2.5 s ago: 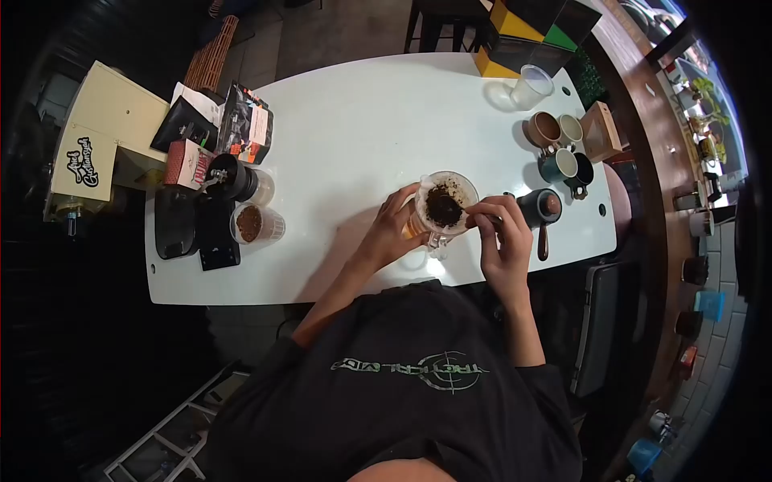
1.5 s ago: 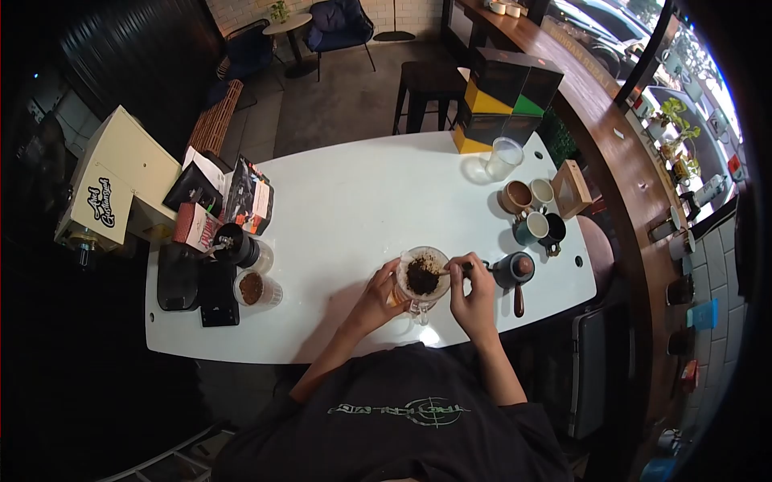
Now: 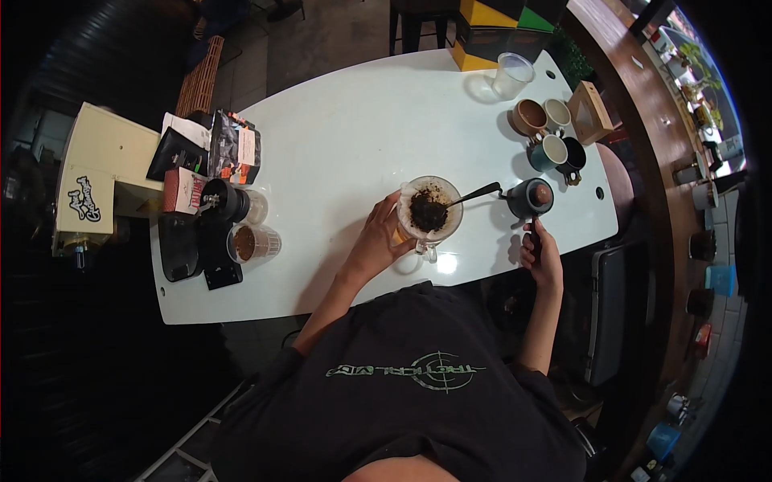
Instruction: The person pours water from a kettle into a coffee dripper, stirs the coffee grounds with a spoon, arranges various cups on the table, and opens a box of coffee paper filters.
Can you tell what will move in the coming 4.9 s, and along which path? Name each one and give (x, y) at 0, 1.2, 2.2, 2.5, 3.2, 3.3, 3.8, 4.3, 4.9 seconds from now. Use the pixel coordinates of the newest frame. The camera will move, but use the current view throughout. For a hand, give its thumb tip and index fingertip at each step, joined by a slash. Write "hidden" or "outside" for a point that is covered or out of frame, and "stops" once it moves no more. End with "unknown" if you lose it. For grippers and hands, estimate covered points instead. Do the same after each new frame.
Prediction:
black gooseneck kettle: (531, 199) (556, 175) (536, 141) (544, 148) (547, 176) (543, 177) (528, 160) (522, 144) (520, 133)
right hand: (540, 219)/(526, 229) (570, 213)/(557, 238) (555, 177)/(543, 207) (562, 184)/(549, 213) (565, 213)/(552, 239) (561, 211)/(549, 238) (547, 196)/(538, 226) (543, 179)/(537, 210) (541, 165)/(534, 195)

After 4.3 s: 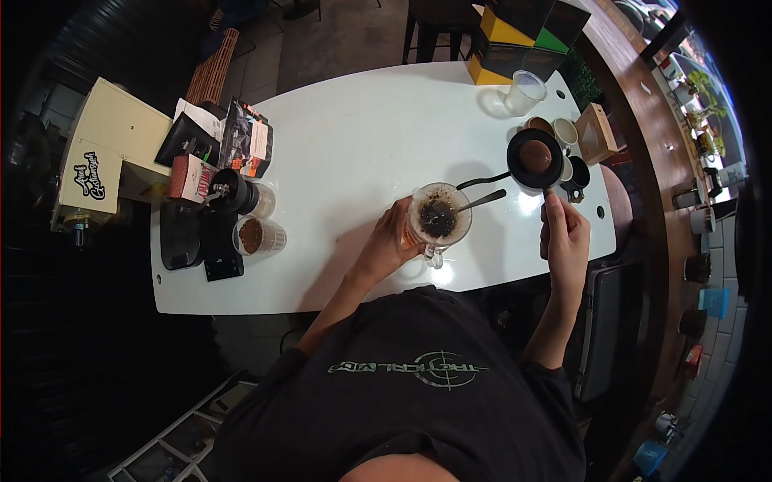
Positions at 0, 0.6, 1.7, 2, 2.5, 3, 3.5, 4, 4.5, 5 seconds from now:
black gooseneck kettle: (534, 159) (533, 148) (544, 170) (546, 172) (562, 193) (538, 228) (520, 206) (511, 189) stops
right hand: (552, 193)/(544, 223) (551, 180)/(542, 208) (561, 200)/(551, 228) (569, 198)/(559, 219) (582, 219)/(570, 232) (550, 251)/(539, 264) (530, 227)/(520, 239) (521, 209)/(510, 228) (496, 189)/(486, 179) (474, 215)/(468, 207)

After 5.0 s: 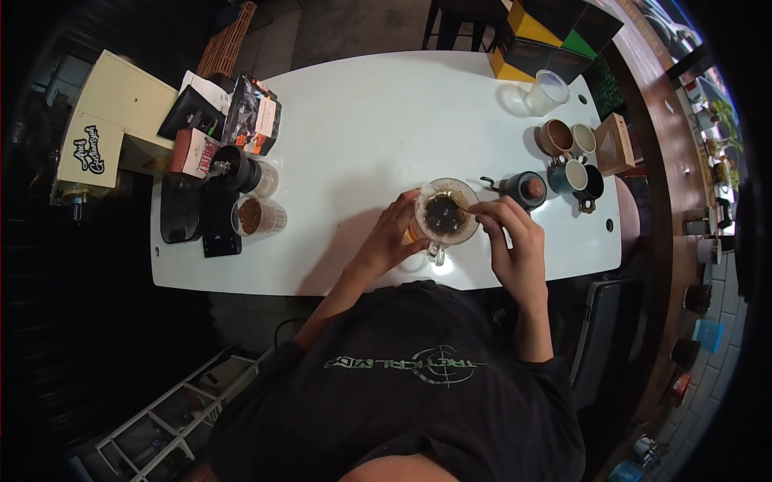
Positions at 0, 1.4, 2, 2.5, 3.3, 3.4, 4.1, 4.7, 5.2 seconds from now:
right hand: (483, 219)/(478, 210) (507, 206)/(495, 207) (484, 234)/(481, 225) (474, 227)/(473, 221) (473, 228)/(472, 221) (475, 224)/(474, 216) (501, 206)/(491, 207) (473, 225)/(472, 219) (478, 219)/(476, 214)

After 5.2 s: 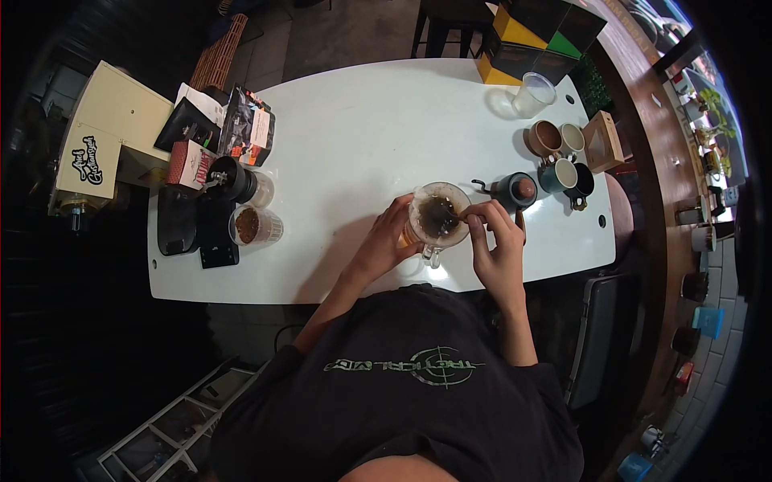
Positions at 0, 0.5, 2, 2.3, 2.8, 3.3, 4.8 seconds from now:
left hand: (425, 246)/(418, 201) (425, 246)/(418, 201) (425, 248)/(418, 201) (426, 246)/(418, 200) (425, 247)/(416, 197) (425, 248)/(418, 199) (377, 232)/(354, 203)
right hand: (470, 219)/(468, 215) (479, 232)/(474, 227) (485, 213)/(479, 212) (478, 227)/(470, 222) (473, 220)/(471, 214) (479, 218)/(477, 213) (523, 92)/(550, 71)

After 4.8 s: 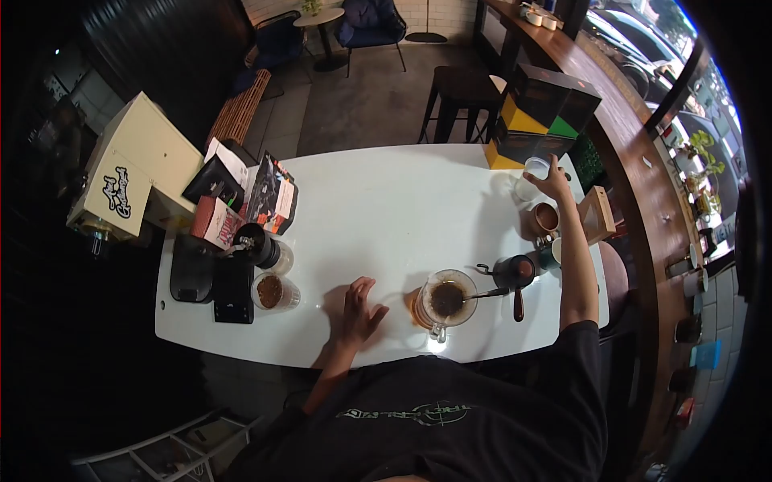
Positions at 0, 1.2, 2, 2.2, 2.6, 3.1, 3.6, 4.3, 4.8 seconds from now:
clear plastic cup: (532, 177) (483, 213) (481, 223) stops
teal mug with white inside: (551, 254) (551, 254) (551, 254) (554, 252) (555, 251) (546, 203) (429, 204) (431, 215) (434, 214)
right hand: (525, 177)/(549, 153) (479, 224)/(499, 194) (550, 230)/(566, 211) (549, 254)/(566, 233) (551, 257)/(565, 239) (551, 213)/(566, 179) (435, 213)/(428, 183) (438, 223)/(431, 195) (437, 206)/(436, 173)

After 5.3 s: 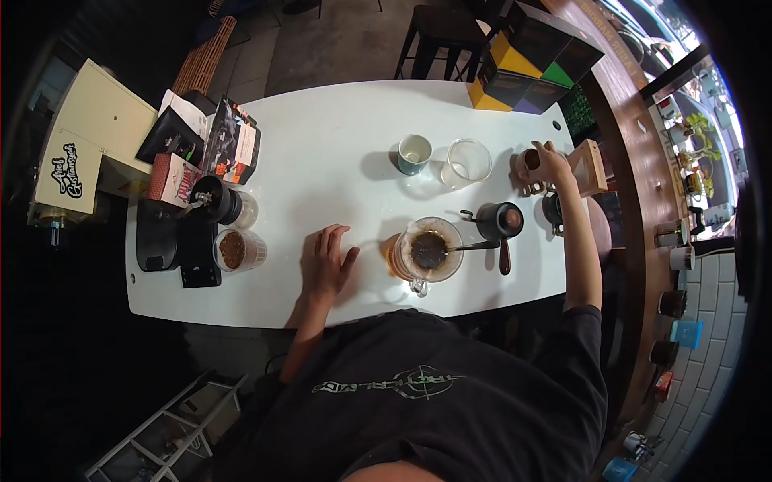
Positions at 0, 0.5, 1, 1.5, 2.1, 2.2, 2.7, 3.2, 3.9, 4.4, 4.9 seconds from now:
black gooseneck kettle: (501, 221) (501, 221) (501, 221) (501, 221) (509, 227) (512, 232) (542, 253) stops
brown mug: (527, 165) (521, 167) (506, 167) stops
black mug: (552, 208) (552, 208) (552, 208) (552, 208) (552, 208) (552, 208) (552, 208) (563, 208) (553, 195) (498, 203) (485, 207)
right hand: (525, 177)/(534, 143) (518, 183)/(530, 154) (499, 181)/(512, 148) (523, 242)/(522, 249) (509, 256)/(501, 266) (513, 261)/(505, 271) (540, 280)/(530, 287) (561, 216)/(585, 202) (541, 208)/(565, 181) (492, 221)/(506, 183) (478, 231)/(494, 190)

